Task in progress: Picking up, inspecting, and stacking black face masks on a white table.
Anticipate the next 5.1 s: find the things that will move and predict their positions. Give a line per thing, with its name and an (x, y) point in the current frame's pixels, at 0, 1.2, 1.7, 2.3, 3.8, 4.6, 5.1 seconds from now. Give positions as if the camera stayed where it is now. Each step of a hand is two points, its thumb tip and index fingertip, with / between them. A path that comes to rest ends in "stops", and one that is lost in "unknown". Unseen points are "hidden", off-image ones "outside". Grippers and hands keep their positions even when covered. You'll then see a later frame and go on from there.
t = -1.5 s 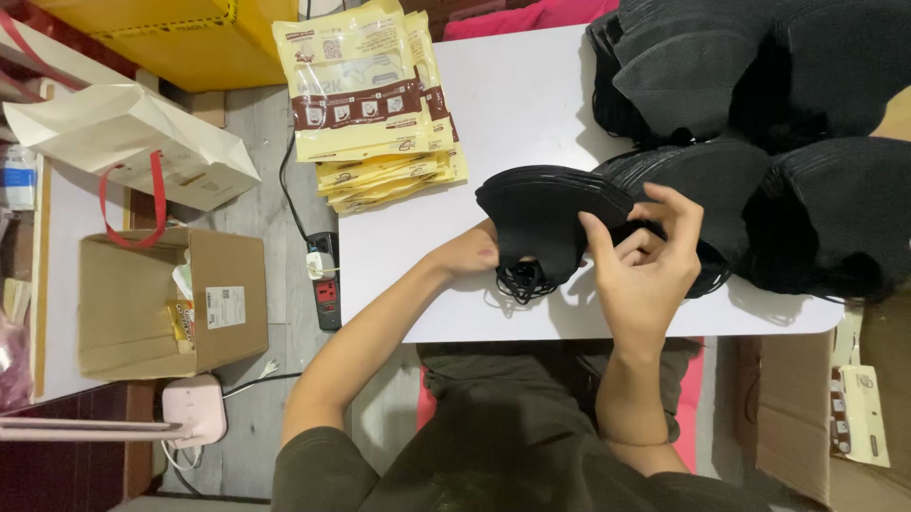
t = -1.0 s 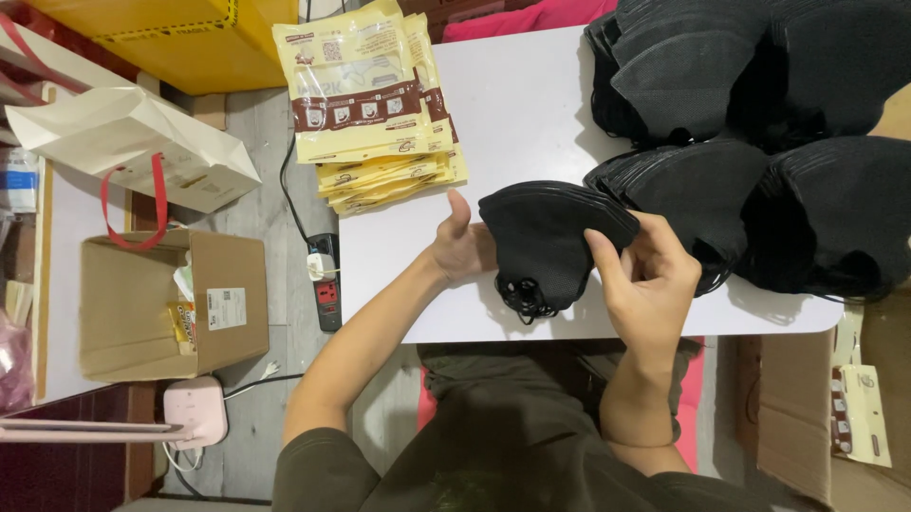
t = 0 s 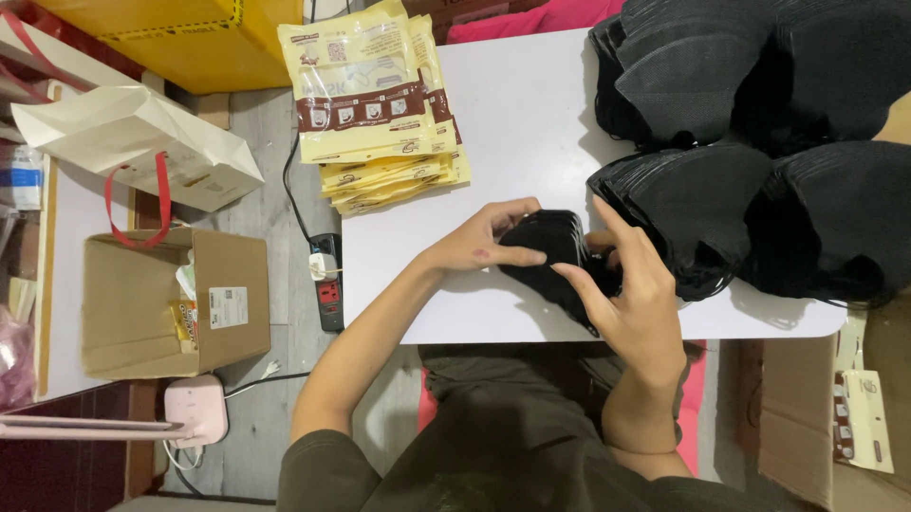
stack of black face masks: (552, 256) (542, 226) (541, 227) (539, 225) (552, 233) (551, 226) (551, 213)
left hand: (548, 261)/(557, 231) (562, 239)/(550, 211) (563, 251)/(551, 212) (566, 250)/(551, 221) (558, 282)/(563, 241) (564, 270)/(562, 241) (550, 251)/(584, 233)
right hand: (562, 260)/(598, 200) (529, 257)/(573, 182) (524, 256)/(577, 175) (532, 250)/(579, 178) (593, 233)/(611, 210) (595, 224)/(621, 196) (657, 241)/(707, 212)

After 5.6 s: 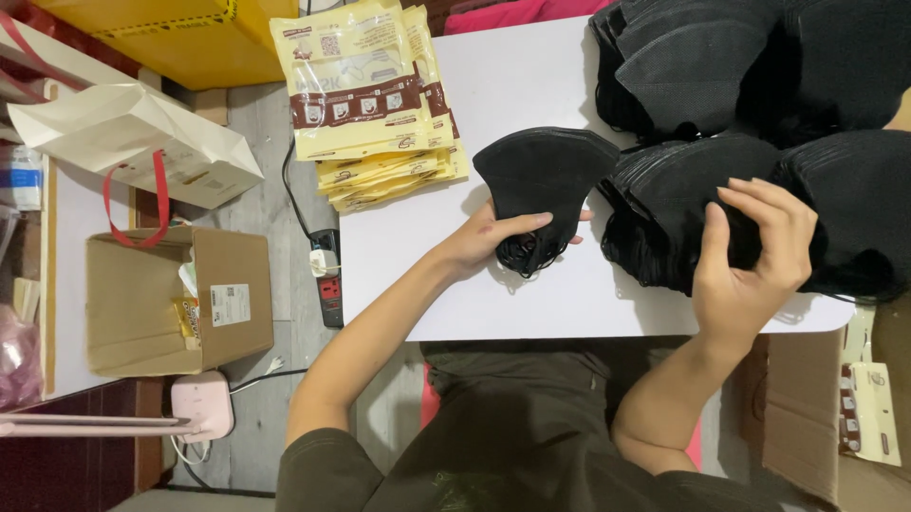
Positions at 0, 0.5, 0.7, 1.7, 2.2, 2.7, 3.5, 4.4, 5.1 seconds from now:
left hand: (548, 220)/(578, 202) (548, 218)/(576, 199) (549, 218)/(577, 199) (547, 211)/(575, 189) stops
right hand: (721, 198)/(723, 194) (700, 197)/(718, 175) (700, 198)/(721, 170) (699, 197)/(724, 164) (698, 197)/(724, 165) (698, 197)/(724, 165) (697, 197)/(723, 165) (694, 195)/(732, 166) (700, 191)/(715, 181)

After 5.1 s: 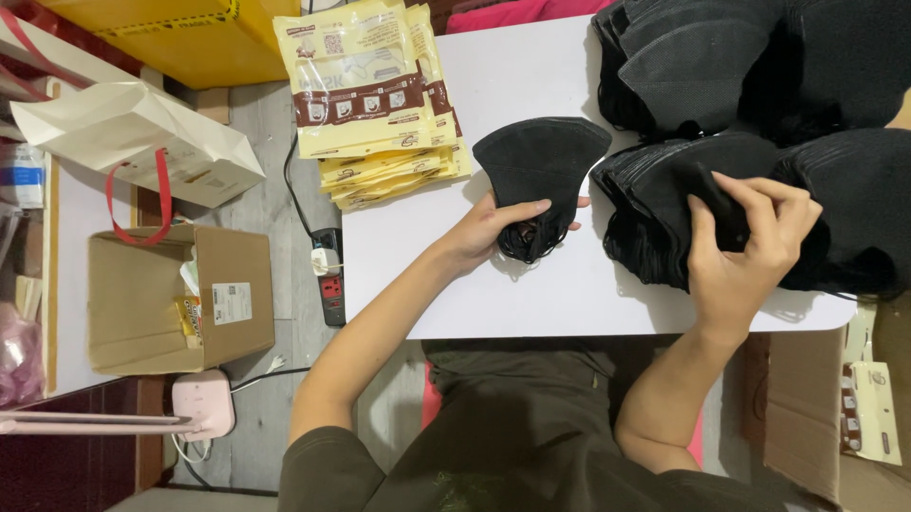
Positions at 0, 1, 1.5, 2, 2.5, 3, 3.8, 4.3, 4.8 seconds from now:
black face mask: (707, 188) (712, 188) (713, 190) (722, 199) (735, 241) (778, 272) (693, 262) (636, 287) (592, 274)
right hand: (701, 187)/(716, 177) (707, 195)/(750, 190) (703, 202)/(757, 181) (711, 202)/(768, 186) (687, 217)/(791, 207) (761, 241)/(801, 276) (758, 271)/(754, 257) (698, 286)/(683, 264) (641, 265)/(632, 250)

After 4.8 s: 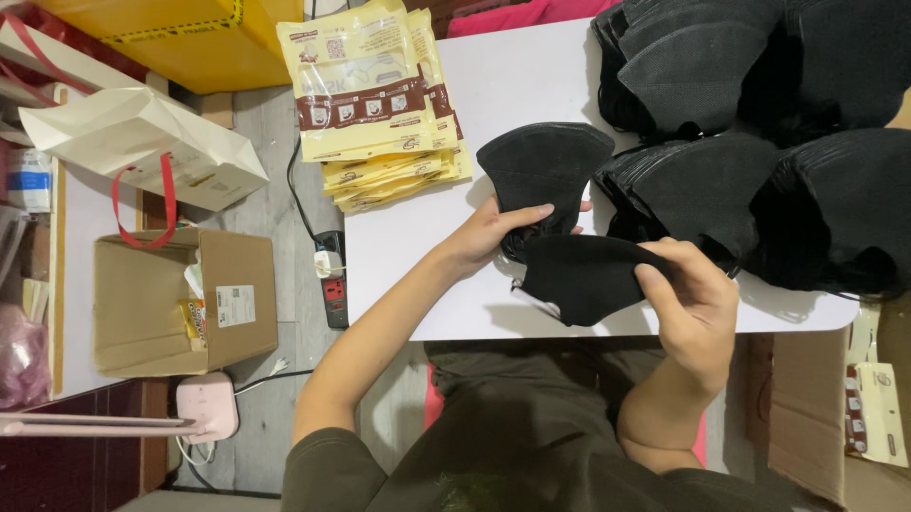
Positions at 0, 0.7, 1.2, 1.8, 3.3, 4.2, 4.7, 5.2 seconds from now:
stack of black face masks: (542, 179) (543, 181) (545, 179) (545, 175) (554, 208) (548, 219) (538, 226) (538, 227)
black face mask: (594, 276) (579, 281) (567, 271) (544, 236) (551, 215) hidden hidden hidden
left hand: (558, 203)/(576, 196) (559, 208)/(575, 199) (569, 211)/(573, 196) (570, 212)/(576, 198) (546, 247)/(551, 245) (455, 171)/(549, 189) (507, 184)/(551, 169) (534, 185)/(556, 174)
right hand: (643, 266)/(634, 252) (634, 254)/(624, 259) (625, 251)/(606, 249) (590, 218)/(582, 210) (603, 191)/(619, 207) (597, 207)/(643, 168) (577, 211)/(616, 171) (582, 206)/(599, 168)

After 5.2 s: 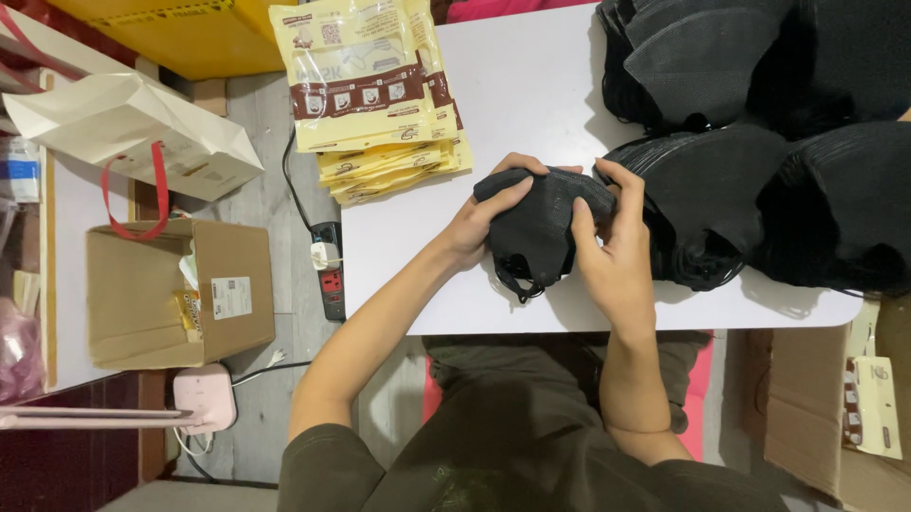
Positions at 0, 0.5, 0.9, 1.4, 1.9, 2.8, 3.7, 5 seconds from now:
stack of black face masks: (541, 222) (544, 217) (556, 206) (542, 210) (540, 202) (548, 212) (551, 250) (569, 225)
left hand: (538, 179)/(561, 168) (538, 186)/(550, 160) (548, 213)/(554, 158) (561, 223)/(545, 193) (563, 224)/(545, 189) (557, 226)/(545, 201) (543, 233)/(556, 207) (562, 264)/(573, 237)
right hand: (586, 200)/(604, 161) (562, 212)/(605, 161) (558, 221)/(597, 190) (544, 235)/(565, 165) (533, 231)/(579, 155) (551, 228)/(563, 191) (572, 235)/(585, 223) (602, 205)/(629, 181)

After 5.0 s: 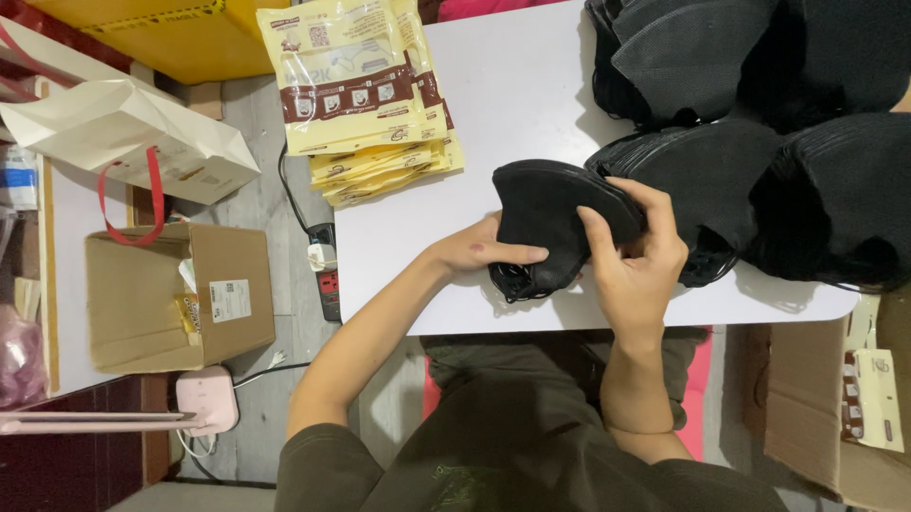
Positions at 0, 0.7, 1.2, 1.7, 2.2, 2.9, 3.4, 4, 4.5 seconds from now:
stack of black face masks: (557, 222) (528, 163) (523, 156) (526, 155) (538, 143) stops
black face mask: (707, 174) (707, 174) (707, 174) (707, 174) (707, 174) (687, 173) (700, 172) (665, 215) (627, 228)
left hand: (551, 261)/(563, 234) (534, 189)/(563, 167) (533, 179)/(559, 160) (534, 177)/(557, 164) (545, 166)/(557, 150) (538, 169)/(544, 149) (539, 171)/(555, 159) (539, 174)/(546, 157) (540, 173)/(547, 152)
right hand: (588, 202)/(614, 177) (748, 197)/(757, 185) (708, 185)/(723, 164) (694, 187)/(725, 144) (683, 185)/(716, 141) (685, 181)/(714, 141) (691, 196)/(698, 179) (643, 173)/(699, 152) (669, 177)/(637, 164)

